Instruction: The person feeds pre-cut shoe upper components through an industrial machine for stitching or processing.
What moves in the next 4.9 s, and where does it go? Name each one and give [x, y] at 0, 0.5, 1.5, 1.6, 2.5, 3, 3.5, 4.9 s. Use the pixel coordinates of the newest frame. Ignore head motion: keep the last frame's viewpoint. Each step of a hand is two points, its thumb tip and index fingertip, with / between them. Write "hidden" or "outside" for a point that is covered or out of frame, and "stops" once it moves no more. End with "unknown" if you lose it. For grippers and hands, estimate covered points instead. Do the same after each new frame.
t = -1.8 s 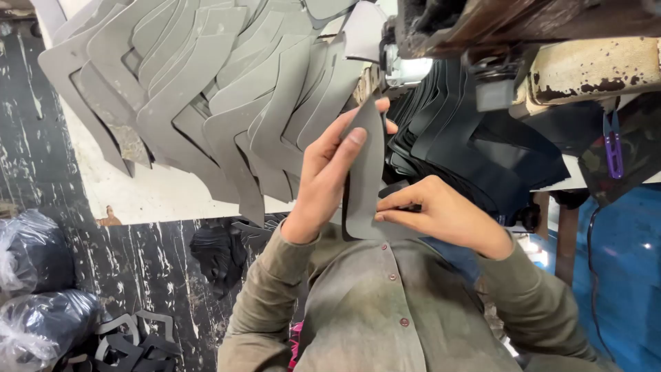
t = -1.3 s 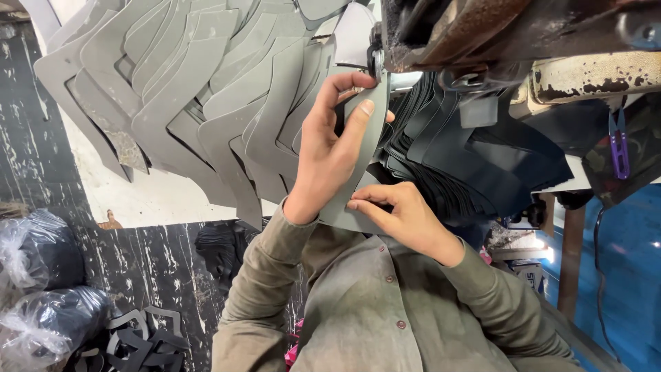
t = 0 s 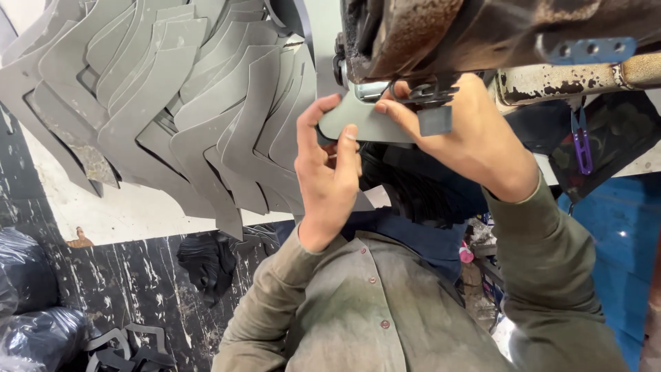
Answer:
grey L-shaped shoe piece with black backing: [349, 112] [355, 123] [329, 90] [334, 77] [315, 34] [325, 31] [334, 37] [314, 71]
black L-shaped shoe piece: hidden hidden hidden hidden hidden hidden [460, 154] [333, 175]
left hand: [354, 132]/[335, 101] [335, 96]/[330, 68] [335, 109]/[330, 75] [340, 92]/[336, 64] [335, 61]/[336, 43] [339, 64]/[342, 41] [341, 77]/[344, 51] [296, 192]/[298, 180]
right hand: [387, 111]/[402, 104] [367, 136]/[360, 134] [364, 114]/[352, 115] [370, 108]/[359, 108] [597, 147]/[590, 137] unknown

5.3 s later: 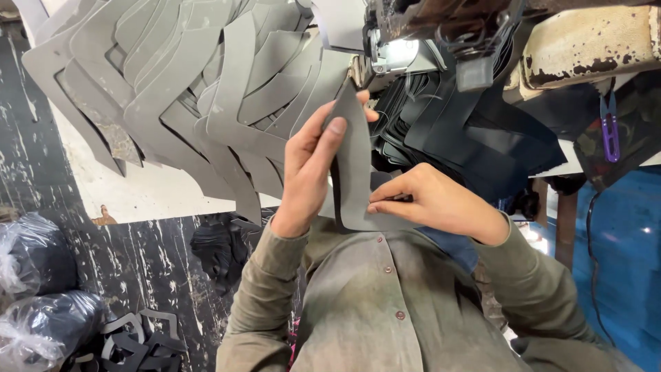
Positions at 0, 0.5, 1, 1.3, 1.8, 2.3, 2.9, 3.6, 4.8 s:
grey L-shaped shoe piece: [354, 170] [356, 154] [363, 122] [371, 127] [373, 97] [388, 85] [364, 85] [349, 56] hidden
black L-shaped shoe piece: [337, 191] [374, 157] [343, 81] [347, 74] [353, 118] [393, 127] [345, 94] [374, 116] hidden
left hand: [340, 120]/[361, 95] [360, 93]/[365, 71] [376, 89]/[363, 51] [374, 70]/[359, 44] [378, 120]/[362, 91] [359, 56]/[357, 37] [358, 92]/[353, 52] [359, 65]/[353, 39] [251, 162]/[251, 155]
right hand: [375, 213]/[372, 208] [350, 194]/[348, 193] [369, 171]/[365, 166] [388, 153]/[381, 150] [405, 97]/[403, 92] [403, 95]/[403, 91] [383, 109]/[376, 109] [382, 88]/[374, 90] [400, 151]/[403, 146]

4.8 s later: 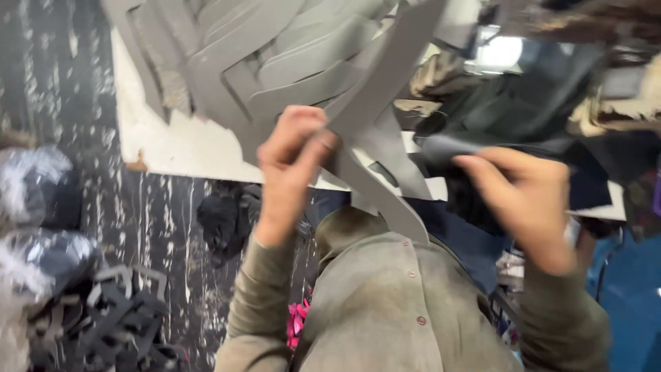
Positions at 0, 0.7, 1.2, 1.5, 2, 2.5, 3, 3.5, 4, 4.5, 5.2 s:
grey L-shaped shoe piece: [356, 119] [427, 143] [436, 146] [433, 139] [431, 125] [451, 116] [469, 87] [468, 94] [455, 80] [451, 45] [447, 22]
black L-shaped shoe piece: [470, 139] [442, 169] [423, 108] [442, 158] [421, 76] [431, 75] [432, 108] [428, 163] [423, 89] [451, 121] hidden
black L-shaped shoe piece: hidden hidden hidden hidden hidden hidden hidden hidden hidden [606, 149] [531, 136]
left hand: [324, 136]/[325, 129] [414, 143]/[429, 129] [453, 109]/[465, 71] [454, 87]/[463, 65] [462, 73]/[458, 46] [460, 78]/[462, 35] [461, 104]/[454, 65] [463, 49]/[471, 11] [452, 89]/[460, 48] [454, 62]/[458, 36] [401, 66]/[405, 31]
right hand: [468, 159]/[471, 155] [437, 192]/[439, 188] [414, 198]/[412, 193] [406, 187]/[402, 185] [419, 173]/[416, 171] [463, 144]/[456, 141] [507, 91]/[525, 83] [473, 113]/[468, 109] [471, 103]/[461, 105] [469, 88]/[465, 90] [528, 156]/[534, 161]

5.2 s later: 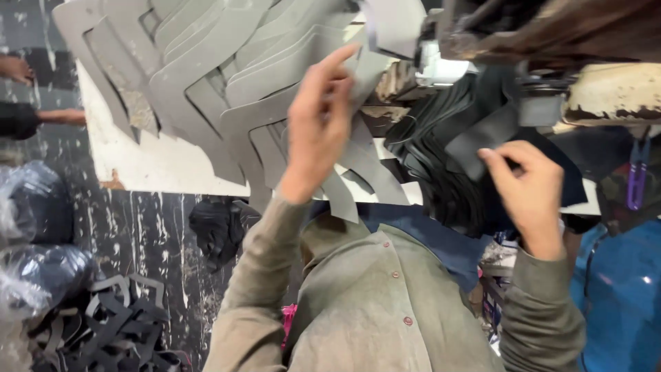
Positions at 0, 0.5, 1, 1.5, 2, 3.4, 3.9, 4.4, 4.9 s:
grey L-shaped shoe piece: hidden [294, 124] [364, 191] [373, 158] [380, 144] [394, 113] [379, 98] [374, 47] [379, 26]
black L-shaped shoe piece: [485, 134] [350, 148] [344, 227] [381, 182] [366, 95] [368, 107] [357, 107] [398, 130] hidden
black L-shaped shoe piece: hidden hidden hidden hidden hidden hidden hidden [535, 151] [466, 135]
left hand: [342, 82]/[338, 49] [247, 172]/[252, 167] [349, 136]/[377, 117] [386, 108]/[391, 89] [399, 99]/[390, 66] [388, 93]/[387, 54] [376, 116]/[377, 77] [383, 53]/[384, 33] [351, 70]/[337, 41]
right hand: [485, 153]/[492, 157] [365, 170]/[364, 160] [387, 233]/[384, 227] [359, 207]/[356, 204] [386, 182]/[384, 176] [405, 131]/[397, 129] [402, 118]/[393, 118] [405, 99]/[398, 100] [460, 143]/[475, 144]

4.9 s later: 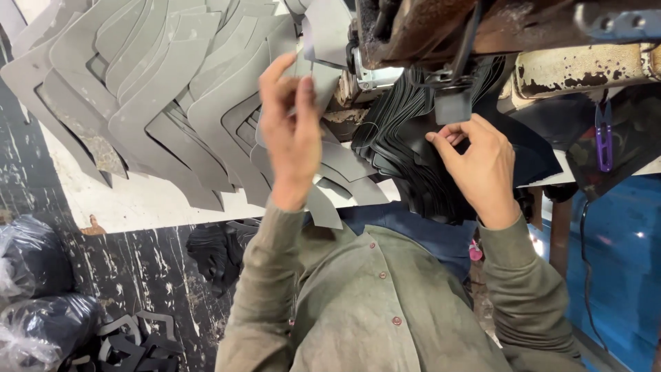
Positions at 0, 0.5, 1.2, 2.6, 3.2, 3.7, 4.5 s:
grey L-shaped shoe piece: hidden [241, 135] [342, 190] [350, 145] [359, 105] [358, 122] [340, 97]
black L-shaped shoe piece: [434, 129] [428, 132] [326, 221] [322, 110] [331, 125] [331, 111] [352, 148]
left hand: [308, 82]/[290, 55] [231, 138]/[219, 114] [331, 141]/[348, 112] [349, 105]/[335, 73] [355, 113]/[340, 80] [348, 103]/[337, 68] [337, 110]/[334, 73]
right hand: [430, 137]/[446, 136] [450, 144]/[450, 135] [368, 226]/[365, 218] [370, 163]/[366, 159] [409, 103]/[413, 93] [371, 137]/[364, 136] [363, 113]/[363, 116]

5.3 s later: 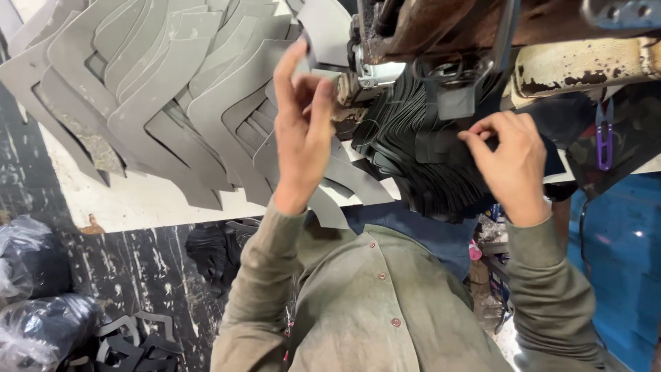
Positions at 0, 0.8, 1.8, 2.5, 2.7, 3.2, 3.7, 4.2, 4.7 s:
grey L-shaped shoe piece: hidden [188, 160] [194, 180] [320, 201] [335, 202] [349, 163] [344, 154] [352, 142] [362, 109]
black L-shaped shoe piece: [449, 143] [512, 100] hidden [302, 233] [313, 222] [358, 176] [323, 113] [324, 111] [335, 135]
left hand: [329, 88]/[302, 48] [184, 179]/[198, 170] [178, 201]/[192, 186] [297, 179]/[317, 158] [306, 155]/[331, 128] [349, 112]/[354, 89] [356, 106]/[345, 69] [354, 107]/[340, 74] [362, 123]/[345, 90]
right hand: [464, 136]/[477, 134] [520, 113]/[532, 114] unknown

